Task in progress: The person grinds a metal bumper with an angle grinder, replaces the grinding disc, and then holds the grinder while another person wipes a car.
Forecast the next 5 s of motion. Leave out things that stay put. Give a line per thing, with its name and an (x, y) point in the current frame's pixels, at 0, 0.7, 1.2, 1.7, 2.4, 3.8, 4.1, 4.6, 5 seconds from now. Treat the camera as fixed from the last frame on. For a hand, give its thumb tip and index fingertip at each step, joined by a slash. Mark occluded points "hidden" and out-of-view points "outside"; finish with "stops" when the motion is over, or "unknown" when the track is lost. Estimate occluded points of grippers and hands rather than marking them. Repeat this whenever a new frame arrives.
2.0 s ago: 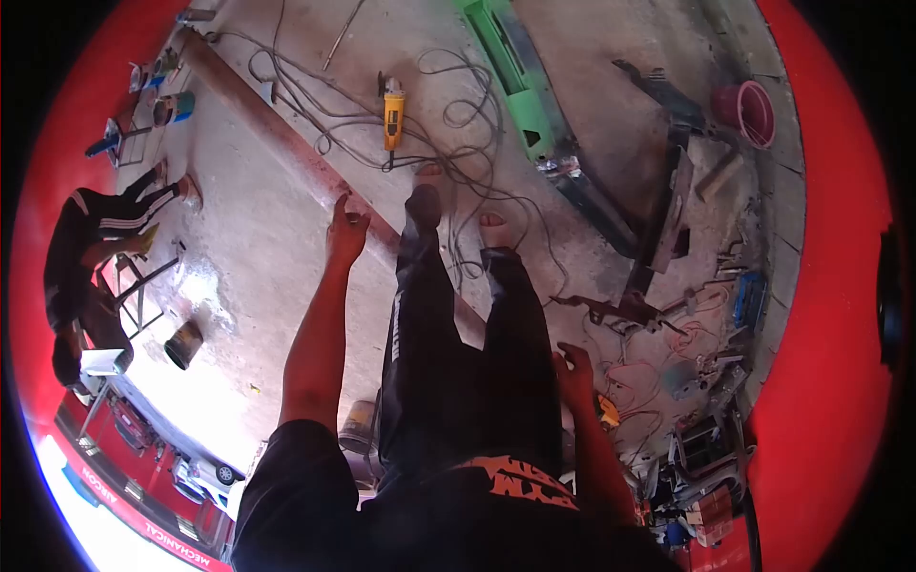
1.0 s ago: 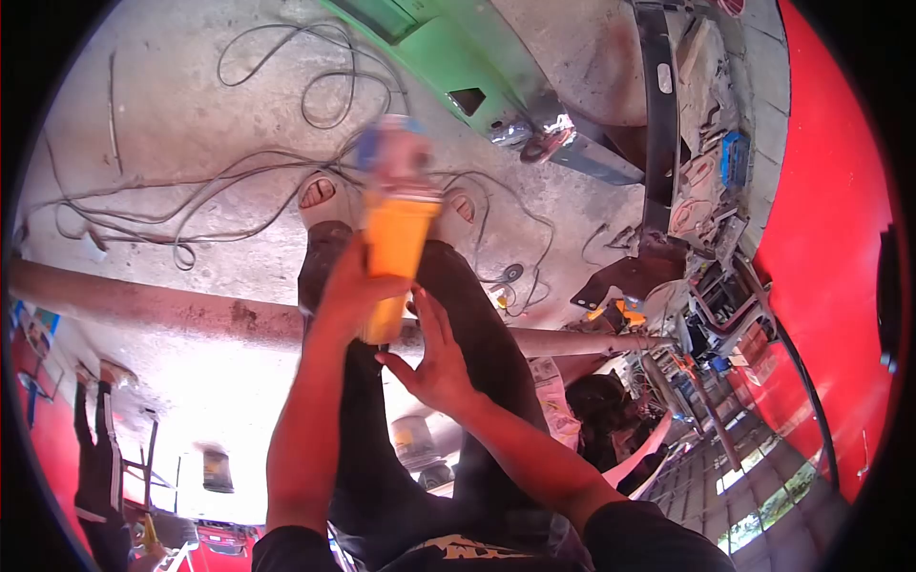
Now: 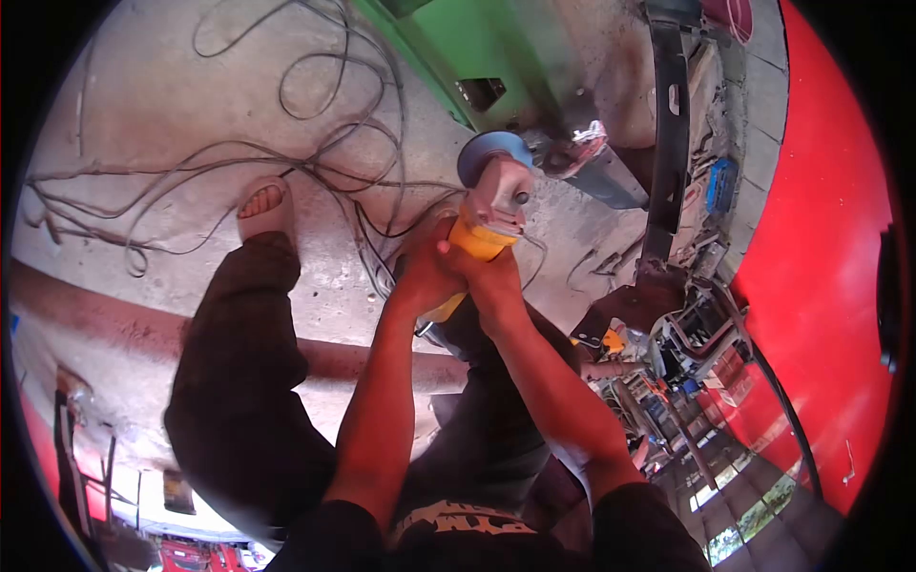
yellow angle grinder: (482, 233) (481, 210) (490, 206) (490, 205) (494, 207) (477, 181) (480, 191) stops
left hand: (476, 271)/(466, 226) (469, 253)/(467, 207) (481, 245)/(481, 197) (486, 245)/(480, 196) (490, 243)/(483, 197) (456, 226)/(474, 169) (459, 232)/(474, 180) (462, 234)/(468, 188) (467, 236)/(478, 180)
right hand: (446, 241)/(459, 222) (447, 223)/(463, 203) (457, 219)/(476, 198) (458, 219)/(475, 198) (461, 222)/(479, 197) (438, 193)/(457, 174) (440, 200)/(460, 182) (441, 203)/(458, 187) (445, 206)/(464, 184)

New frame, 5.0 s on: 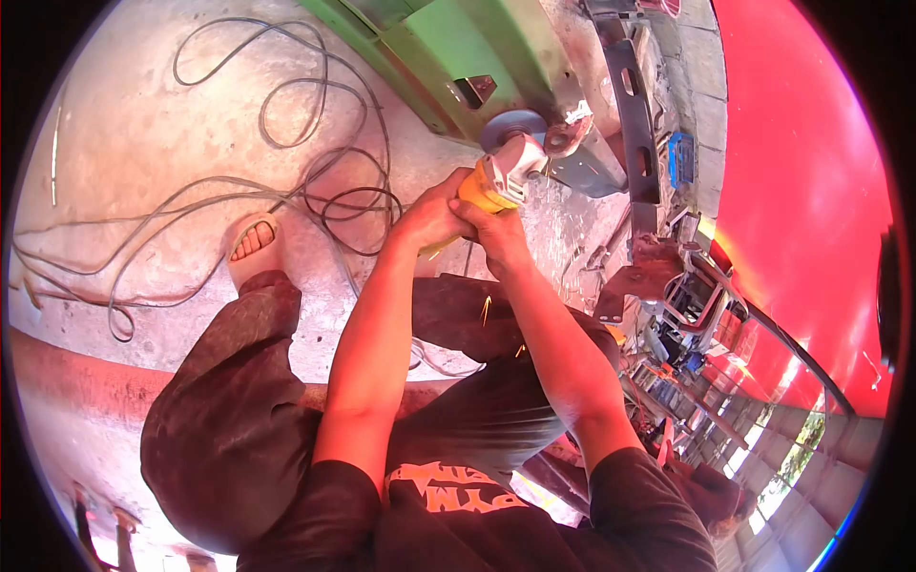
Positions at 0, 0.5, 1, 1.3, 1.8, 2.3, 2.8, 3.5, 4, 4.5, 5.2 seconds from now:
yellow angle grinder: (485, 190) (485, 190) (484, 192) (488, 205) stops
left hand: (481, 233)/(480, 179) (481, 233)/(479, 183) (482, 234)/(473, 186) (491, 244)/(477, 198) (492, 243)/(479, 199) (495, 240)/(482, 194) (492, 238)/(480, 195) (493, 245)/(484, 197) stops

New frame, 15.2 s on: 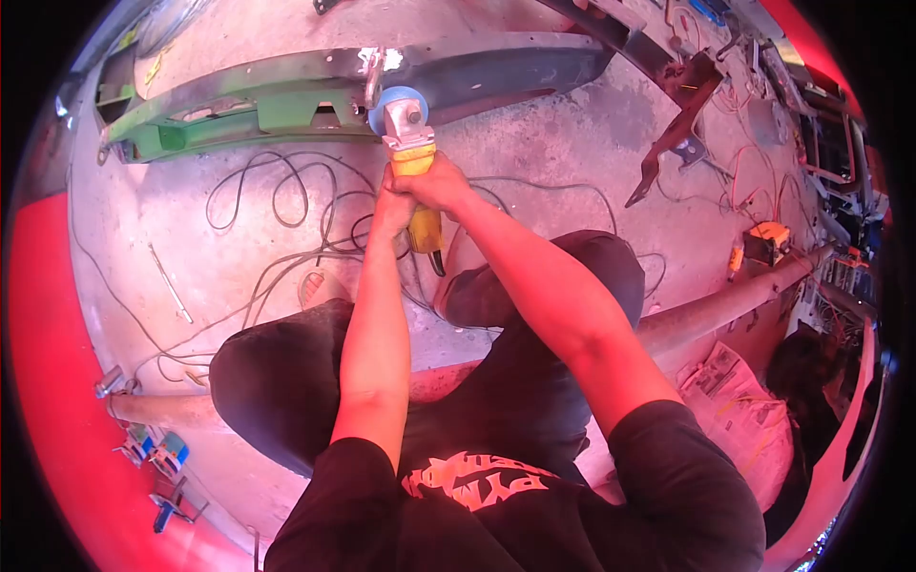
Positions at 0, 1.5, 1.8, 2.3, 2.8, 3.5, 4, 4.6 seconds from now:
right hand: (392, 185)/(404, 173) (393, 187)/(428, 163) (387, 186)/(421, 164) (388, 187)/(421, 166) (389, 186)/(421, 164) (393, 179)/(409, 165) (394, 177)/(410, 165) (387, 185)/(420, 162)

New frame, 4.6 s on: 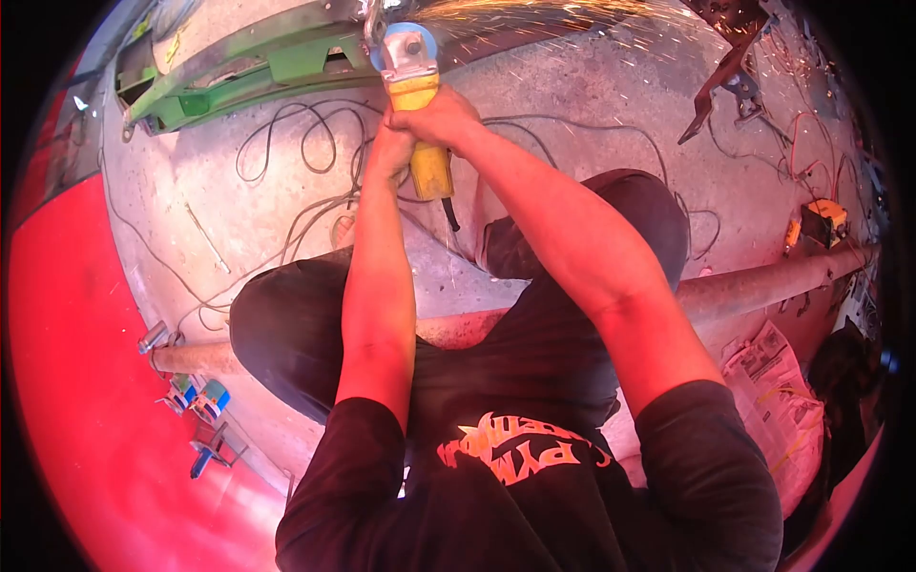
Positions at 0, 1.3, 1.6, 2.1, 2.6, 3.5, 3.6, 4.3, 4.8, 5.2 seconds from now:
right hand: (389, 125)/(429, 101) (391, 121)/(432, 99) (392, 120)/(430, 101) (396, 115)/(432, 102) (394, 117)/(432, 100) (395, 117)/(414, 107) (390, 120)/(418, 106) (398, 118)/(446, 88) stops

